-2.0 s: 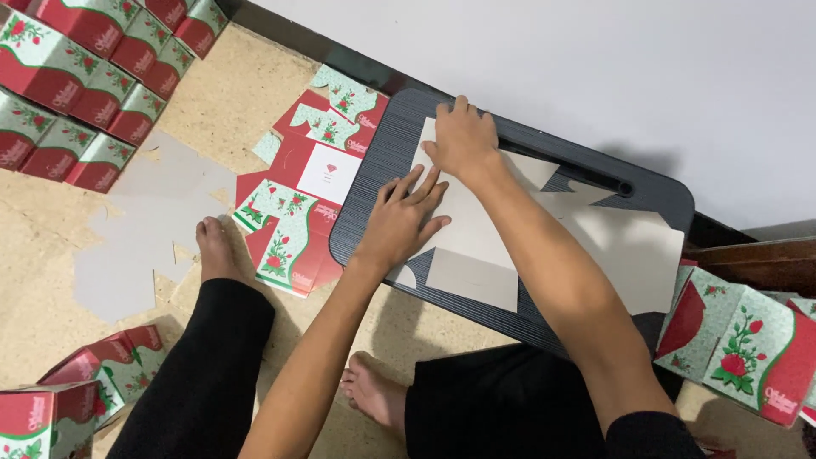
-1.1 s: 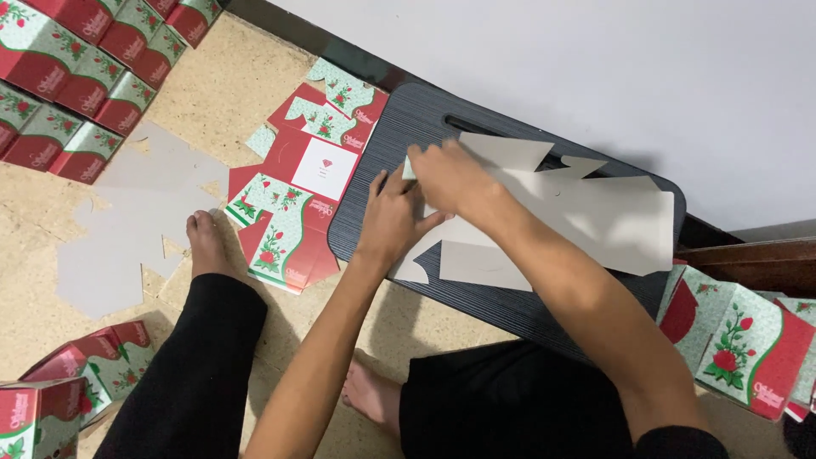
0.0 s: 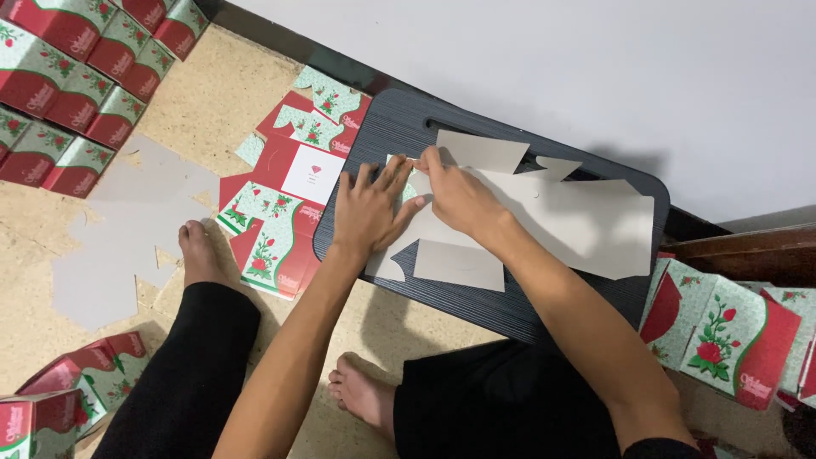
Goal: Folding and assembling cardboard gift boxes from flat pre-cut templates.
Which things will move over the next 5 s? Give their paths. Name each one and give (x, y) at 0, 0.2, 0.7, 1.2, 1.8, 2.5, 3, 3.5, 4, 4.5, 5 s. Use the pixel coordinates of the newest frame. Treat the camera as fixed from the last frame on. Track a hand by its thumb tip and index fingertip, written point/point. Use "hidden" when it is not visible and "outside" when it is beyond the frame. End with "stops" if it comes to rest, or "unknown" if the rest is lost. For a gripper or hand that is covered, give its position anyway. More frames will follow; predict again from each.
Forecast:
red floral cardboard gift box template: (520, 212) (520, 210) (522, 211) (521, 210) (523, 221) (527, 220) (524, 225) (520, 224) (527, 223) stops
left hand: (424, 197)/(410, 165) (422, 197)/(409, 164) (428, 188)/(405, 142) (394, 294)/(403, 246) (392, 269)/(382, 252) (417, 191)/(401, 195) (415, 228)/(402, 183) (413, 218)/(388, 201) (360, 182)/(386, 203) (417, 258)/(403, 195) (415, 269)/(400, 189)
right hand: (444, 187)/(428, 168) (437, 190)/(424, 173) (481, 255)/(462, 237) (491, 226)/(475, 223) (486, 294)/(469, 272) (415, 286)/(423, 246) (420, 288)/(425, 239) (429, 264)/(426, 239) (436, 301)/(434, 242) (447, 251)/(428, 232) (438, 229)/(431, 199)

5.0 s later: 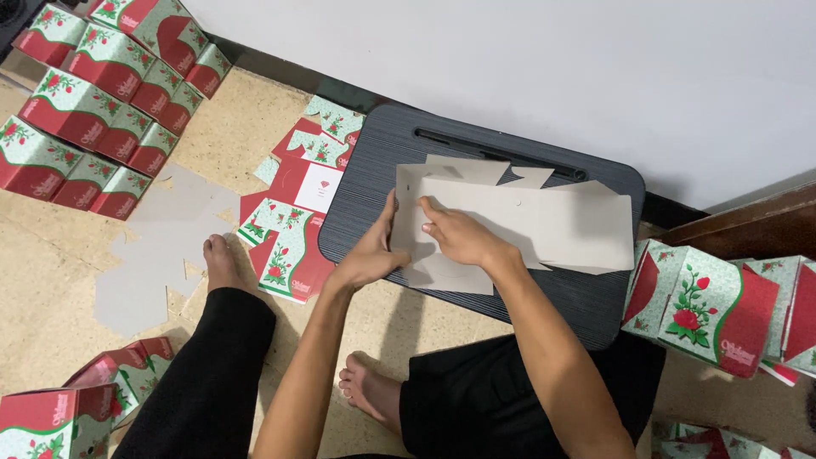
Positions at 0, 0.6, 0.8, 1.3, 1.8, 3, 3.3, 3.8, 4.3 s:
left hand: (404, 260)/(391, 191) (430, 268)/(425, 191) (456, 261)/(446, 189) (429, 256)/(444, 207) (438, 254)/(446, 217) (436, 250)/(432, 227) (438, 255)/(430, 222) (437, 249)/(433, 230) (429, 242)/(434, 217)
right hand: (426, 225)/(421, 201) (424, 164)/(435, 163) (427, 142)/(439, 171) (438, 187)/(448, 195) (437, 191)/(475, 176) (432, 190)/(456, 177) (432, 193)/(454, 180) stops

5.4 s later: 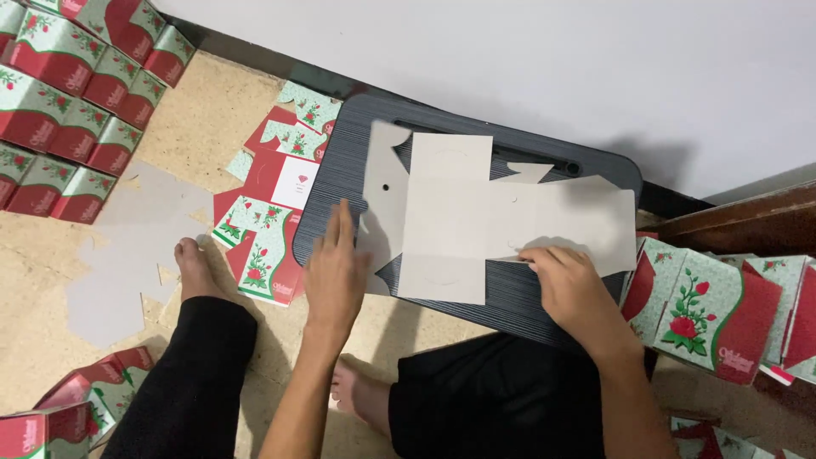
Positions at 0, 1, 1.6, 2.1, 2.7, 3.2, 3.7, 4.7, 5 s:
red floral cardboard gift box template: (504, 219) (505, 190) (490, 191) (492, 188) (487, 186) (482, 179) (490, 182) (475, 175) (482, 182)
left hand: (365, 262)/(343, 202) (447, 213)/(453, 206) (444, 211)/(438, 208) (439, 232)/(438, 228) (419, 220)/(423, 214) (418, 221)/(437, 222) (439, 233)/(436, 222) (438, 240)/(443, 233) (434, 240)/(442, 232)
right hand: (533, 256)/(510, 255) (507, 230)/(495, 193) (483, 227)/(468, 192) (474, 230)/(460, 194) (479, 228)/(460, 201) (477, 224)/(457, 213) (476, 225)/(460, 203) (454, 232)/(428, 194) (470, 280)/(441, 267)

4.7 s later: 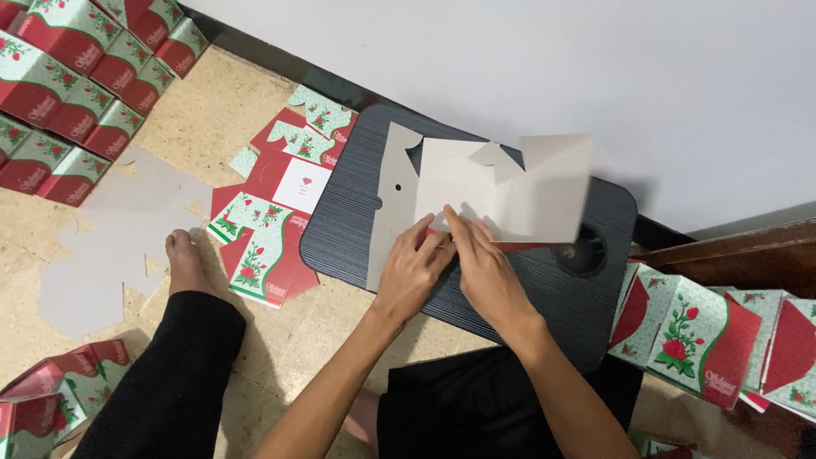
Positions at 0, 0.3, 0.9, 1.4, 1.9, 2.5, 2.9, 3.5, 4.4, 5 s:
red floral cardboard gift box template: (491, 194) (497, 202) (495, 197) (485, 191) (487, 192) (488, 193) (489, 193) (489, 197) (500, 201) (510, 219)
left hand: (449, 254)/(454, 248) (446, 254)/(454, 247) (378, 268)/(392, 260) (419, 237)/(411, 235) (431, 243)/(425, 243) (446, 249)/(442, 241) (440, 254)/(452, 247) (445, 246)/(442, 245) (365, 188)/(383, 168) (396, 242)/(444, 260)
right hand: (466, 248)/(447, 208) (481, 295)/(455, 280) (481, 251)/(460, 230) (473, 252)/(453, 233) (463, 250)/(453, 237) (470, 254)/(450, 233) (471, 255)/(450, 233) (466, 251)/(459, 242) (522, 241)/(534, 244) (550, 239)/(545, 236)

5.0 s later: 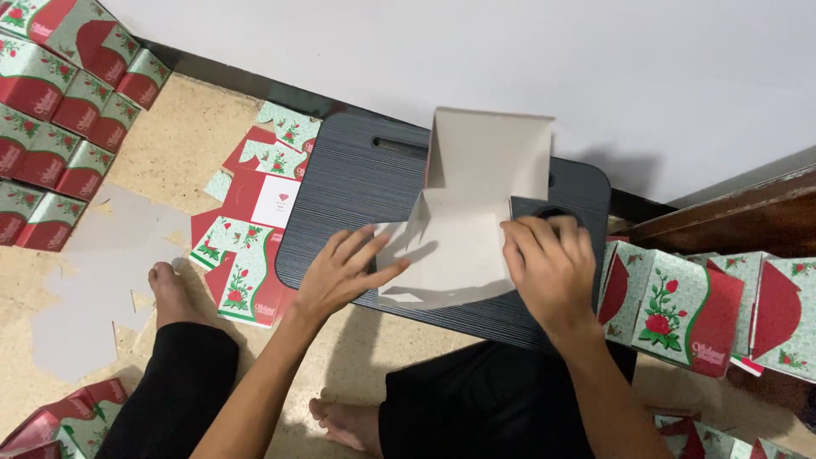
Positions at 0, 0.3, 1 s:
left hand: (363, 249)/(410, 262) (400, 247)/(434, 237) (414, 262)/(421, 255)
right hand: (511, 230)/(505, 227) (420, 314)/(411, 285) (522, 309)/(526, 310)

